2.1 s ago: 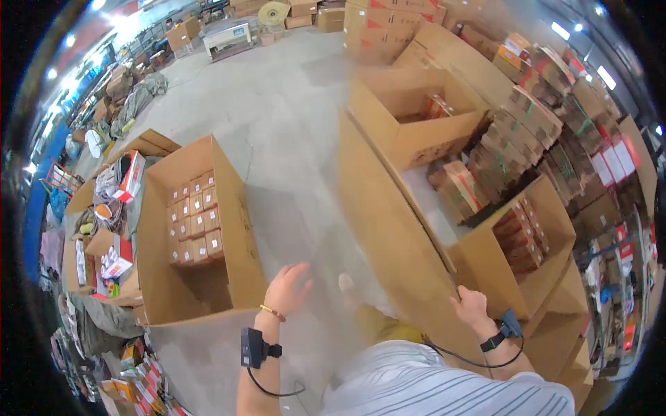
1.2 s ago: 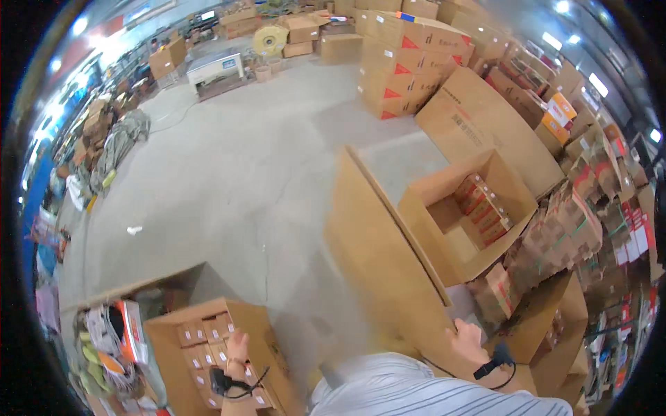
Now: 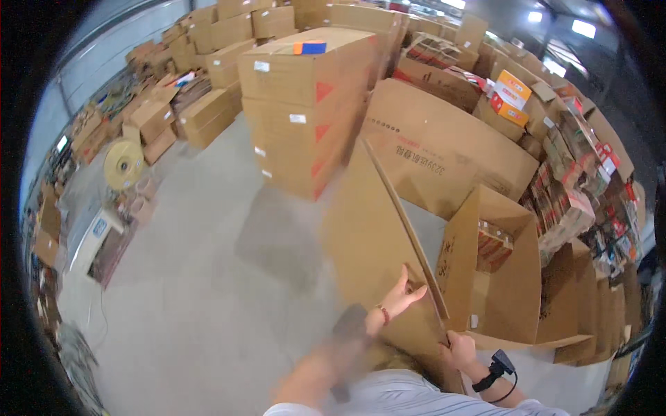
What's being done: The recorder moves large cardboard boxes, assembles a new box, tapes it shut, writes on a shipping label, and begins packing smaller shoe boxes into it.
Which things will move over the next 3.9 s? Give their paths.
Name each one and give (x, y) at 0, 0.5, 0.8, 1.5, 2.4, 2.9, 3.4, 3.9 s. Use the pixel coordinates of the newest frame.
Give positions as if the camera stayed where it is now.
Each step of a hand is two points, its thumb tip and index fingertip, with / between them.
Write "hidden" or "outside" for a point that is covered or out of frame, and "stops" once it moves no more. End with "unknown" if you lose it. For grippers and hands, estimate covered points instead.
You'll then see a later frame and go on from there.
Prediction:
large plain cardboard box: (385, 250) (402, 192) (391, 185) (383, 180) (399, 219) (385, 235) (384, 224) (391, 208)
blue and orange tape dispenser: (309, 48) (309, 48) (309, 48) (317, 52) (413, 200) (415, 274) (413, 291) (477, 242)
left hand: (426, 288)/(402, 267) (343, 171)/(340, 162) (328, 95)/(327, 86) (316, 52)/(315, 44) (409, 176)/(416, 184) (383, 201)/(375, 191) (369, 227)/(366, 226) (320, 200)/(326, 202)
right hand: (439, 347)/(449, 344) (418, 250)/(427, 250) (400, 230)/(412, 226) (370, 237)/(381, 237) (414, 196)/(436, 207) (400, 271)/(404, 271) (387, 286)/(396, 294) (453, 250)/(457, 253)

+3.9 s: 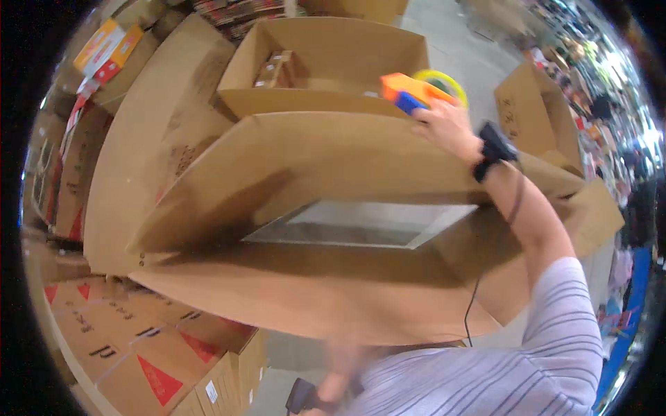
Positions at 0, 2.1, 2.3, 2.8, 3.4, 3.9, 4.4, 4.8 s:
large plain cardboard box: (349, 229) (406, 220) (416, 216) (418, 188) (405, 213) (382, 210) (382, 210) (378, 204)
blue and orange tape dispenser: (421, 94) (483, 245) (490, 241) (451, 218) (436, 238) (420, 212) (407, 201) (374, 196)
left hand: (360, 333)/(355, 322) (367, 265)/(358, 241) (364, 337)/(386, 309) (393, 195)/(408, 160) (368, 203)/(370, 183) (397, 199)/(401, 202) (286, 177)/(291, 182) (284, 178)/(276, 184)
right hand: (421, 129)/(424, 123) (479, 256)/(475, 249) (487, 246)/(486, 234) (461, 217)/(456, 210) (445, 236)/(443, 232) (426, 210)/(426, 207) (413, 202)/(414, 198) (374, 193)/(386, 193)

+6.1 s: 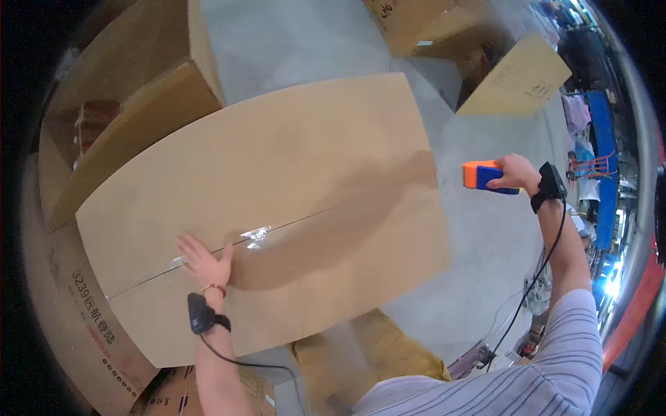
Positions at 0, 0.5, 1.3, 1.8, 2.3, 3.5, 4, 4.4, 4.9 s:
large plain cardboard box: (281, 218) (295, 206) (300, 198) (348, 191) (348, 191) (207, 232) (72, 331) (49, 238) (78, 77)
blue and orange tape dispenser: (489, 177) (450, 174) (454, 171) (423, 242) (471, 167) (466, 164) (310, 202) (292, 220) (417, 58)
left hand: (226, 245)/(185, 233) (222, 240)/(180, 230) (234, 239)/(198, 226) (368, 239)/(371, 239) (296, 207)/(293, 206) (117, 315)/(128, 321) unknown
right hand: (489, 187)/(495, 174) (439, 172)/(454, 170) (448, 175)/(460, 174) (428, 261)/(416, 231) (471, 173)/(480, 163) (453, 166)/(454, 161) (295, 205)/(309, 194) (295, 233)/(313, 214) (409, 69)/(411, 79)

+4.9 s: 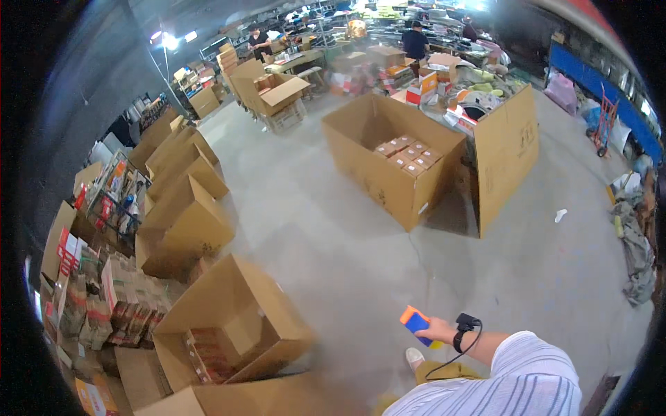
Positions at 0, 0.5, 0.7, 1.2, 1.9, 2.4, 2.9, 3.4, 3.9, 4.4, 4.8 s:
blue and orange tape dispenser: (419, 326) (365, 219) (380, 171) (422, 117) (433, 111) stops
left hand: outside (238, 290)/(226, 290) (289, 204)/(283, 194) (328, 162)/(326, 159) (287, 171)/(286, 175) (275, 131)/(273, 132) (274, 108)/(273, 110) (285, 105)/(282, 108) (312, 78)/(312, 80) (304, 101)/(303, 105) (299, 74)/(299, 76)
right hand: (418, 334)/(427, 327) (367, 229)/(365, 215) (382, 182)/(378, 179) (418, 124)/(417, 123) (409, 128)/(412, 126) (334, 121)/(337, 121) (321, 104)/(323, 105) (317, 81)/(318, 82) (341, 67)/(341, 69) (318, 59)/(318, 60) (316, 54)/(315, 54)

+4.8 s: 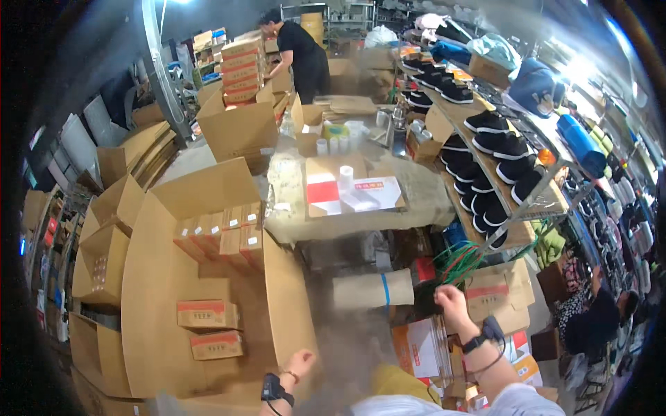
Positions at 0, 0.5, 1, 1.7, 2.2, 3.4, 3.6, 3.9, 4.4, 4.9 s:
curled white label strip: hidden hidden (352, 129) (373, 121) (312, 184) hidden hidden hidden hidden hidden
left hand: (311, 358)/(309, 356) (297, 253)/(289, 244) (328, 207)/(318, 185) (335, 206)/(324, 189) (299, 182)/(300, 184) unknown
right hand: (438, 293)/(436, 291) (402, 185)/(401, 183) (378, 154)/(375, 149) (380, 140)/(380, 135) (342, 210)/(333, 199) outside outside unknown

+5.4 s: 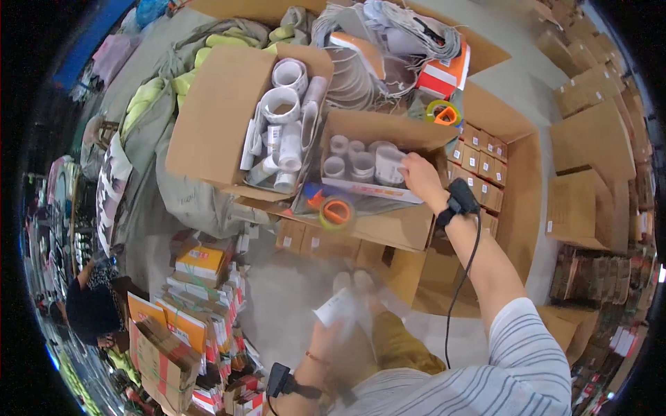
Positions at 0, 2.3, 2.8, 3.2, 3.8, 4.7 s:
curled white label strip: (389, 166) (421, 168) stops
white printed label sheet: (339, 311) (342, 302) (334, 305) (332, 299) (337, 306) (338, 292)
left hand: (343, 320)/(339, 306) (335, 304)/(333, 293) (326, 307)/(323, 295) (326, 301)/(323, 290) (331, 307)/(329, 296) (331, 298)/(331, 288)
right hand: (402, 170)/(404, 167) (410, 165)/(409, 167) (403, 172)/(406, 172) (413, 171)/(414, 169) (397, 171)/(401, 172) (427, 170)/(427, 169)

